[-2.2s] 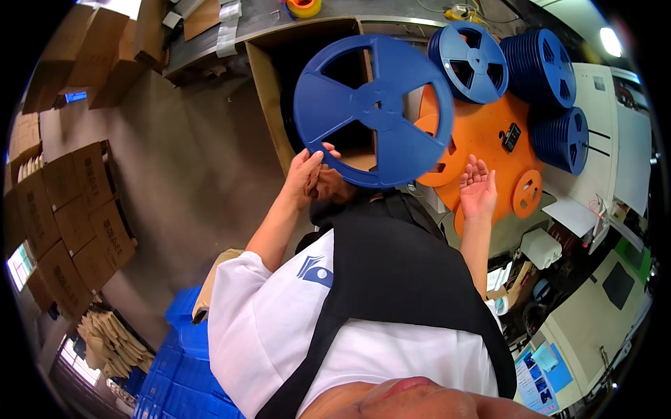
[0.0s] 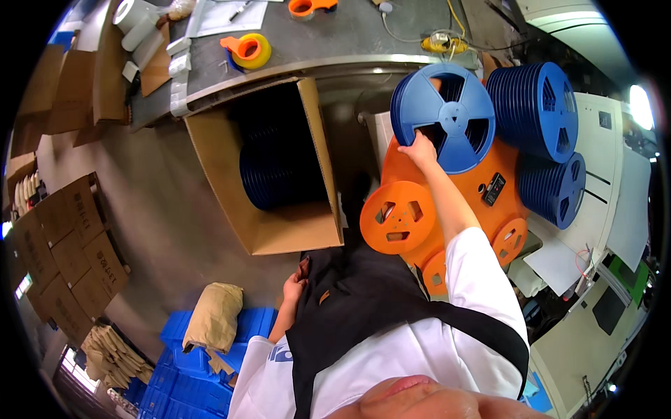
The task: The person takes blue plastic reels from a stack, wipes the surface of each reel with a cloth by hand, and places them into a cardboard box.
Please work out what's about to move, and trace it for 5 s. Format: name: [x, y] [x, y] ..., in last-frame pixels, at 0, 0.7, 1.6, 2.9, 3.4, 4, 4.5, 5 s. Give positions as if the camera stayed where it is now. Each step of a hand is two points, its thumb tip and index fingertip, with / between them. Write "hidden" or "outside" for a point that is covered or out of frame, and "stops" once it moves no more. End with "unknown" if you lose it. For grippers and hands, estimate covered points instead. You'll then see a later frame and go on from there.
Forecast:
brown wiping cloth: [303, 269] [262, 170] [286, 226] [260, 267] [256, 205] [271, 200] [253, 231] [251, 235]
blue plastic reel: [451, 116] [352, 237] [321, 268] [246, 213] [229, 171] [253, 164] hidden hidden
blue plastic reel: hidden hidden hidden [385, 231] [389, 242] [391, 245] [364, 231] [353, 235]
left hand: [305, 280]/[304, 273] [271, 218]/[259, 191] [279, 244]/[285, 227] [245, 240]/[250, 231] [244, 184]/[247, 182] [269, 189]/[257, 176] [290, 238]/[299, 224] [285, 244]/[294, 235]
right hand: [400, 149]/[416, 130] [479, 274]/[450, 272] [465, 285]/[438, 278] [460, 236]/[431, 236] [458, 249]/[432, 249] [474, 273]/[446, 264] [475, 290]/[450, 280] [483, 264]/[439, 237]

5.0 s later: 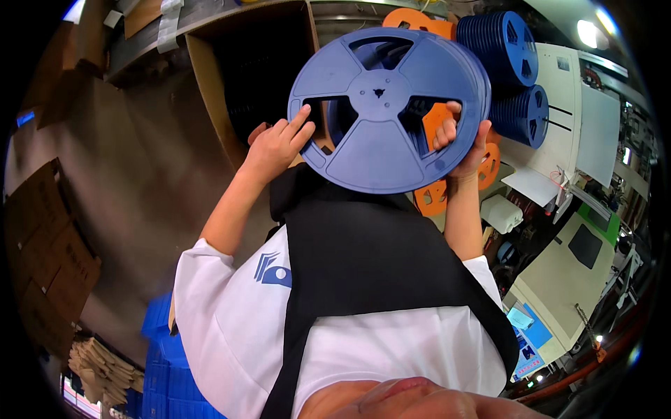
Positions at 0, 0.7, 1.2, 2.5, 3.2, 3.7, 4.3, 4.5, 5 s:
brown wiping cloth: [260, 133] [275, 198] [280, 205] [277, 188] [262, 138] [266, 130] [280, 175] [273, 176] [285, 187]
blue plastic reel: [381, 102] [297, 101] [260, 128] [235, 133] [236, 88] [250, 82] hidden hidden hidden
blue plastic reel: hidden [406, 134] [394, 122] [394, 122] [394, 122] [394, 122] [394, 122] [396, 125] [402, 128]
left hand: [295, 141]/[308, 126] [262, 171]/[268, 166] [263, 192]/[268, 186] [262, 188]/[263, 182] [249, 130]/[247, 125] [267, 120]/[250, 113] [285, 176]/[276, 166] [280, 176]/[270, 167] [291, 187]/[281, 176]
right hand: [491, 124]/[450, 106] [367, 158]/[377, 146] [350, 125]/[355, 113] [274, 66]/[273, 57] [277, 74]/[273, 58] [276, 92]/[276, 74] [368, 177]/[381, 152] [357, 163]/[375, 143] [368, 153]/[377, 142]

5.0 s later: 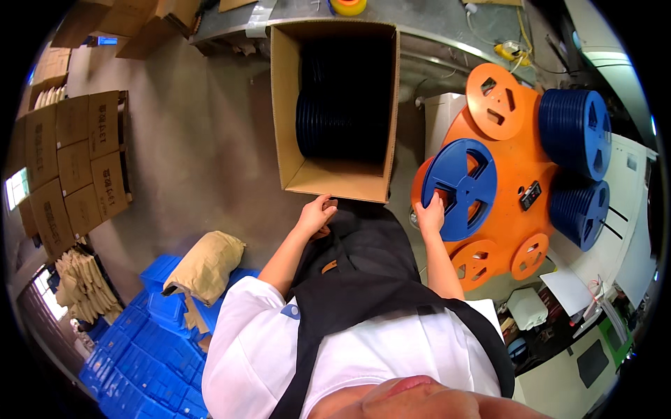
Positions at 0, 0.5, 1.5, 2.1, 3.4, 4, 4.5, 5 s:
brown wiping cloth: [328, 207] [324, 215] [317, 101] [337, 117] [288, 94] [396, 186] [325, 164] [313, 205]
blue plastic reel: [462, 189] [478, 204] [411, 204] [401, 187] [428, 150] [418, 181] [418, 170] [410, 160]
left hand: [334, 209]/[328, 195] [318, 229]/[326, 209] [324, 87]/[320, 78] [337, 110]/[338, 89] [286, 115]/[284, 83] [369, 212]/[398, 208] [311, 177]/[330, 168] [314, 188]/[336, 176]
right hand: [421, 203]/[434, 195] [537, 254]/[518, 245] [467, 265]/[438, 260] [461, 254]/[431, 251] [520, 235]/[494, 230] [506, 251]/[478, 247] [510, 251]/[484, 239] [528, 209]/[490, 183]

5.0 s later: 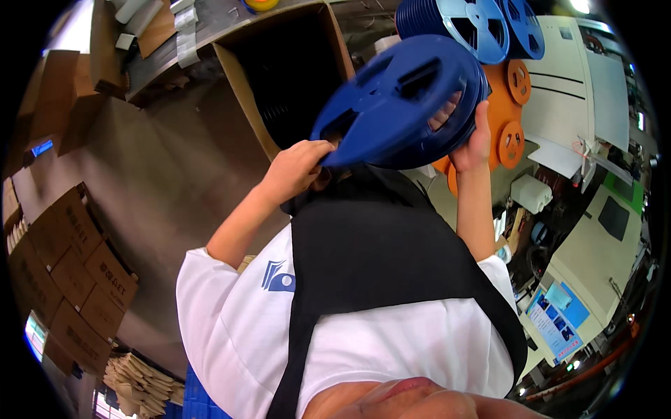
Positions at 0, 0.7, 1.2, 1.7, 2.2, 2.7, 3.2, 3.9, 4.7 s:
brown wiping cloth: [320, 178] [282, 171] [274, 125] [278, 118] [284, 135] [396, 127] [373, 188] [327, 146] [284, 175]
blue plastic reel: [390, 102] [313, 91] [252, 83] [259, 78] hidden hidden hidden hidden hidden
blue plastic reel: [446, 131] [425, 126] [427, 136] [431, 143] [434, 111] [385, 115] [387, 135] [395, 122] [338, 93]
left hand: [313, 164]/[328, 145] [263, 141]/[269, 133] [257, 106]/[253, 108] [267, 102]/[262, 98] [265, 125]/[276, 122] [391, 128]/[402, 102] [380, 213]/[398, 210] [329, 159]/[344, 125] [281, 146]/[291, 138]
right hand: [489, 102]/[451, 95] [482, 132]/[455, 125] [479, 147]/[454, 143] [481, 158]/[456, 152] [510, 163]/[487, 152] [481, 155]/[458, 162] [474, 161]/[453, 167] [483, 156]/[463, 157] [459, 131]/[452, 131]

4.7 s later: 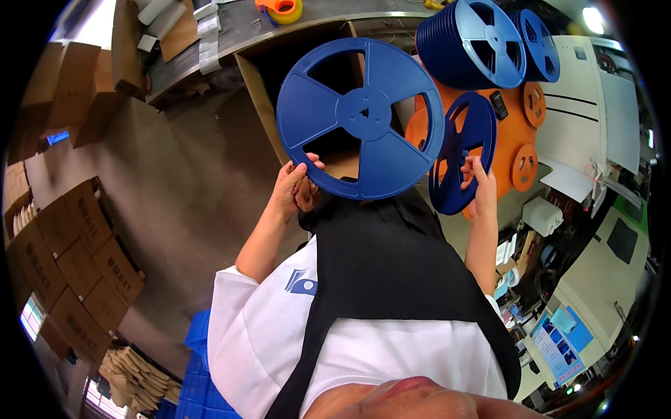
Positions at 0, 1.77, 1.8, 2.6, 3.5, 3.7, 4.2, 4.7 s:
brown wiping cloth: [305, 193] [298, 156] [297, 152] [396, 164] [341, 187] [332, 199] [316, 192] [289, 149]
blue plastic reel: [462, 153] [447, 131] [442, 131] [404, 151] [406, 116] [395, 120] [352, 113] [265, 103]
left hand: [305, 164]/[314, 157] [291, 136]/[295, 135] [288, 131]/[294, 128] [412, 179]/[430, 164] [343, 163]/[350, 156] [336, 165]/[341, 162] [311, 162]/[315, 158] [276, 132]/[271, 130]
right hand: [477, 159]/[470, 158] [509, 185]/[492, 179] [508, 185]/[491, 180] [484, 188]/[465, 196] [523, 166]/[487, 136] [515, 172]/[499, 156] [495, 173]/[483, 163] [479, 183]/[469, 175]

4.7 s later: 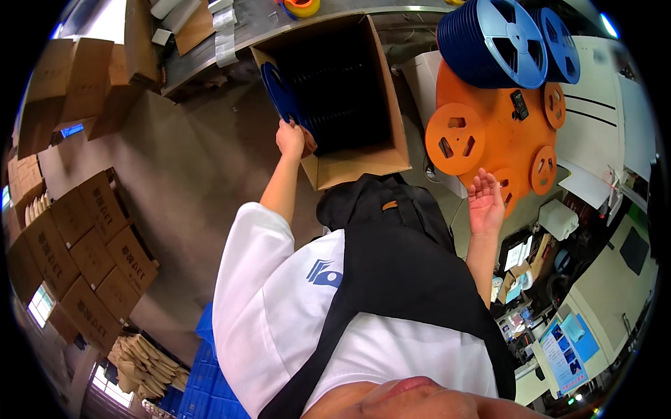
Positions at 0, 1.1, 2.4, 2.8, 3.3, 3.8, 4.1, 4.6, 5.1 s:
brown wiping cloth: [307, 142] [278, 215] [468, 153] [403, 111] [365, 92] [346, 83] [430, 124] [395, 119] [368, 181]
blue plastic reel: [514, 40] [514, 40] [516, 39] [515, 37] [512, 49] [493, 126] [444, 174] [462, 182] [464, 165]
stack of blue plastic reels: [497, 43] [497, 43] [501, 43] [501, 41] [501, 45] [496, 134] [445, 175] [463, 185] [463, 165]
left hand: [294, 126]/[289, 124] [374, 344]/[380, 409] [582, 216]/[623, 309] [520, 79]/[545, 61] [507, 24]/outside [321, 50]/[308, 24] [448, 162]/[472, 137] [398, 135]/[417, 118] [365, 184]/[386, 166]
right hand: [498, 184]/[488, 175] [484, 167]/[472, 159] [482, 63]/[496, 52] [473, 69]/[473, 58] [466, 99]/[472, 85] [554, 169]/[538, 162] [526, 197]/[502, 200] [528, 194]/[506, 196] [536, 170]/[515, 173]

